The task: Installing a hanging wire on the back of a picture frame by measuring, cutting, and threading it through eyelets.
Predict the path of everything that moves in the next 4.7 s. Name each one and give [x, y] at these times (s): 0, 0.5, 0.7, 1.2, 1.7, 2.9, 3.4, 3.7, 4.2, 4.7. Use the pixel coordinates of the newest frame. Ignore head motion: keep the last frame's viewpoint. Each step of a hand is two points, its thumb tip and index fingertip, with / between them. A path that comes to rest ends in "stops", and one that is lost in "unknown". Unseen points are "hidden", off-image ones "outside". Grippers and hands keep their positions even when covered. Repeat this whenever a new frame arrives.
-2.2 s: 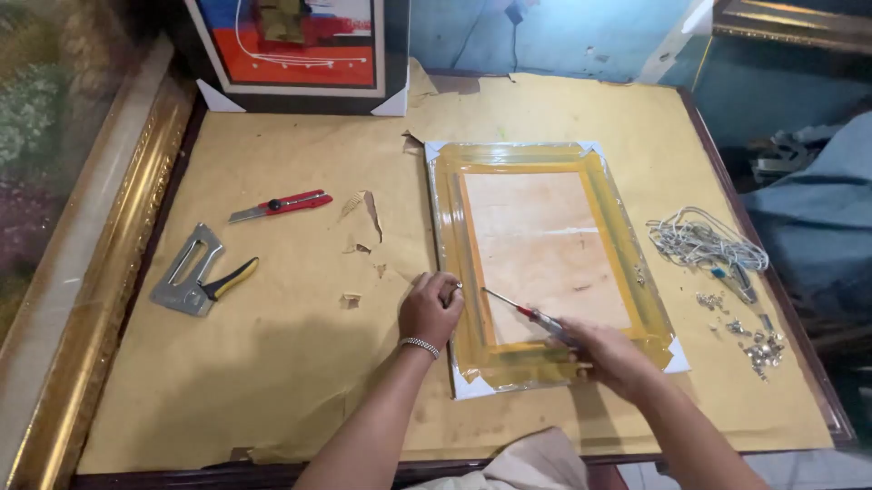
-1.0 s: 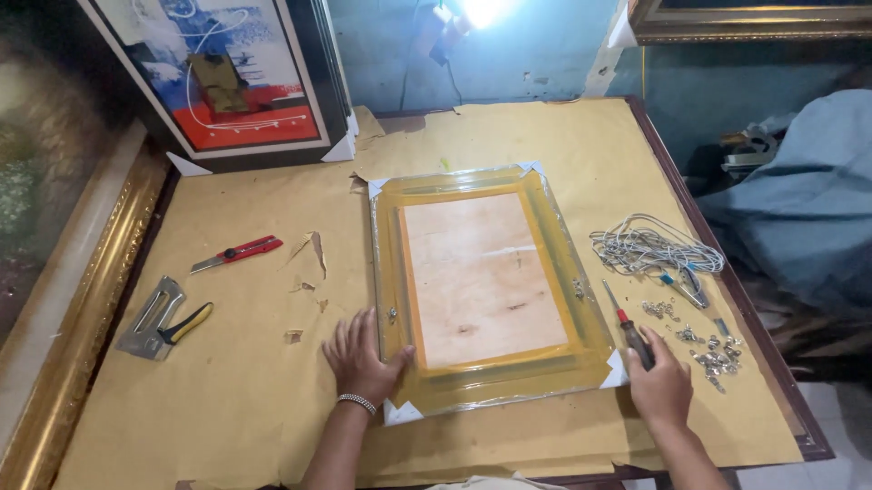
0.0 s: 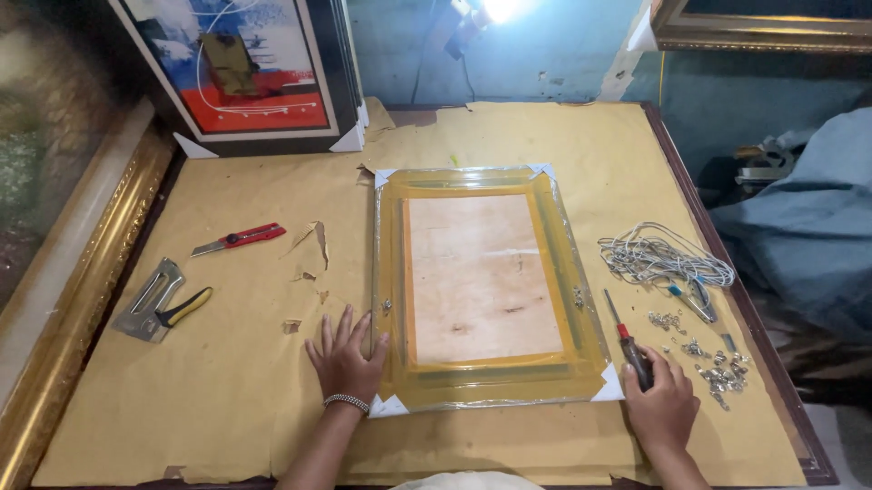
left hand: [385, 338]/[370, 316] [383, 337]/[370, 317] [384, 338]/[369, 317] [383, 338]/[370, 317] [385, 337]/[372, 316] [387, 343]/[391, 328] unknown
right hand: [631, 368]/[642, 349] [630, 372]/[640, 351] [630, 371]/[640, 350] [630, 370]/[639, 351] [631, 369]/[638, 350] [729, 303]/[732, 291] [723, 243]/[718, 243] [705, 237]/[706, 244] [744, 224]/[730, 238] [738, 234]/[735, 242]

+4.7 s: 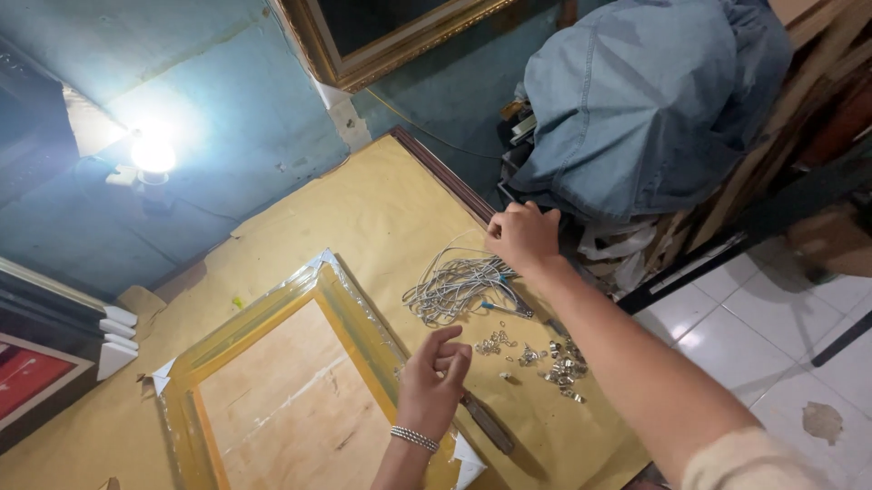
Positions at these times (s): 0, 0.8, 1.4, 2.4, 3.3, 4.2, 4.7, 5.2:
length of gray hanging wire: hidden [395, 333] [312, 375] outside outside outside outside outside
left hand: [467, 349]/[462, 331] [343, 347]/[343, 389] outside/[125, 464] outside outside outside outside outside
right hand: [496, 234]/[498, 244] [475, 253]/[475, 266] [519, 233]/[509, 228] [283, 469]/[277, 487] outside outside outside outside

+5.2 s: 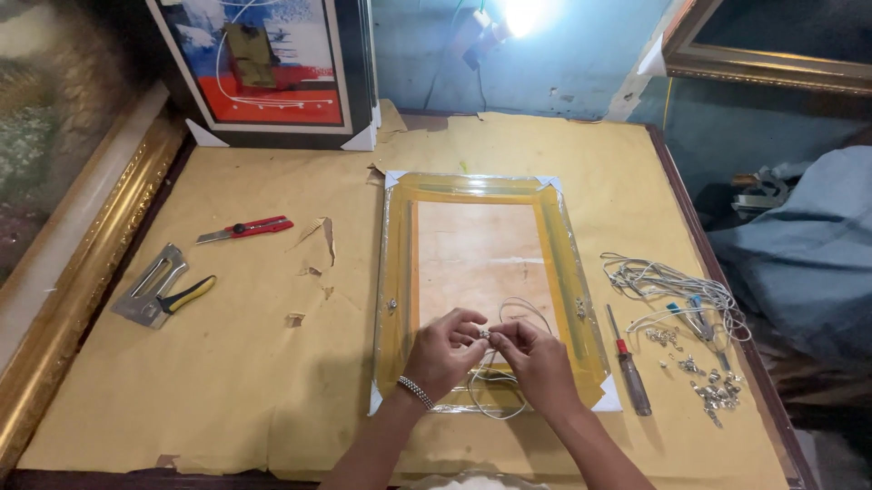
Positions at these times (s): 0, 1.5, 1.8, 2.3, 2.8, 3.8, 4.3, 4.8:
length of gray hanging wire: [496, 362] [497, 335] stops
left hand: [487, 345]/[486, 324] [390, 304]/[388, 302] stops
right hand: [491, 338]/[488, 338] [401, 306]/[408, 309] [397, 315]/[407, 316] [395, 314]/[400, 312] [395, 311]/[403, 311] [402, 305]/[403, 304] [396, 310]/[400, 307] [394, 315]/[394, 310]

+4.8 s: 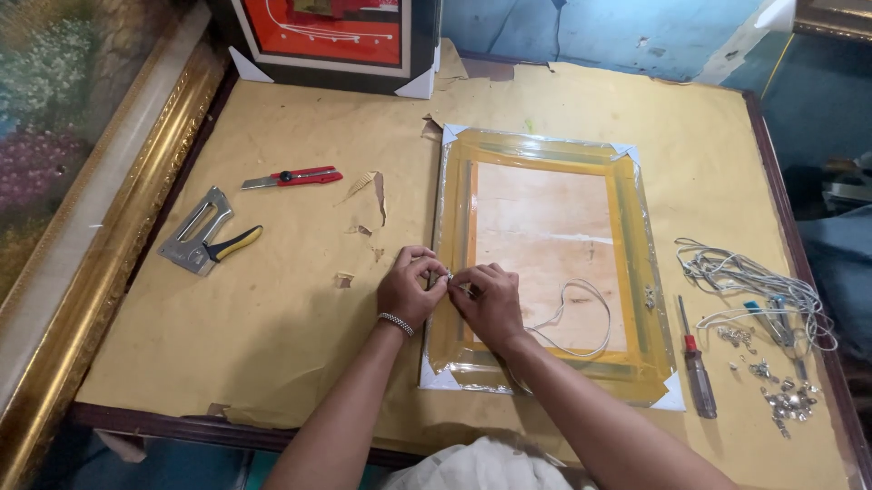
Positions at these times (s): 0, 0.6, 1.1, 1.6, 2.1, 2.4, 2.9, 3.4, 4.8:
right hand: [451, 291]/[453, 287] [455, 283]/[462, 271] stops

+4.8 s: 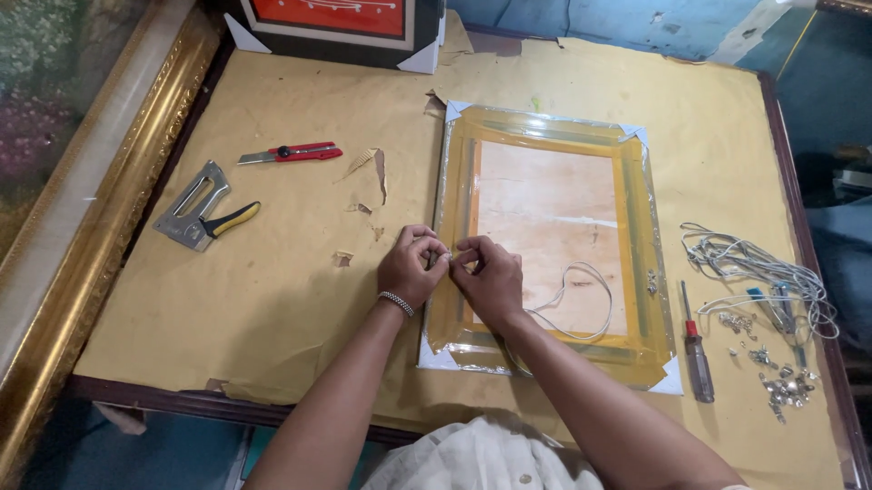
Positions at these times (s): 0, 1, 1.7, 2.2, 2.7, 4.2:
right hand: [454, 266]/[460, 251] [453, 266]/[459, 252] [454, 266]/[460, 254] [452, 267]/[459, 253] [456, 268]/[459, 261] [449, 271]/[456, 270]

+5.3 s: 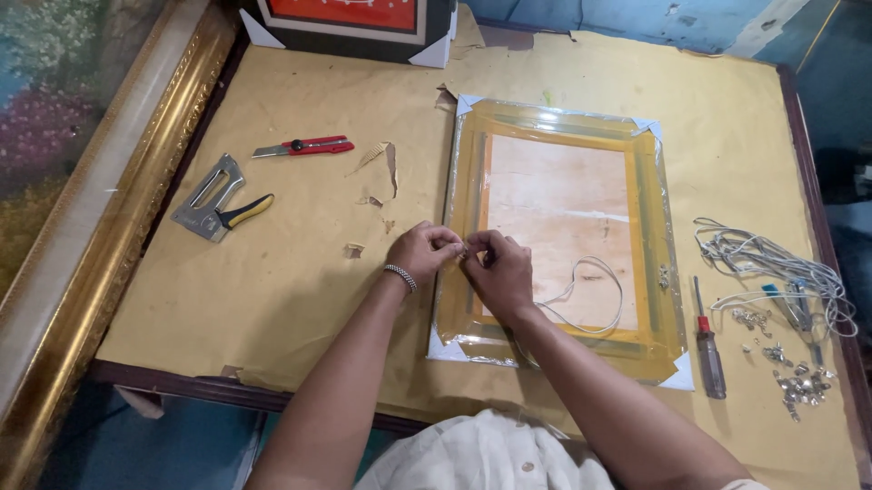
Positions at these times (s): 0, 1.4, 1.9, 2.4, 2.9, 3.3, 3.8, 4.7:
length of gray hanging wire: [574, 298] [575, 300] [575, 298] [581, 304] [602, 318] [618, 305] [647, 276] hidden
left hand: [458, 250]/[459, 245] [454, 235]/[453, 236] [451, 258]/[453, 244] [464, 252]/[460, 248] [602, 311]/[591, 315] [687, 355]/[674, 354] [680, 326]/[664, 327] unknown
right hand: [468, 255]/[470, 248] [468, 257]/[477, 261] [467, 264]/[474, 264] [475, 248]/[479, 242] [808, 349]/[793, 341] outside [726, 436]/[728, 430] outside

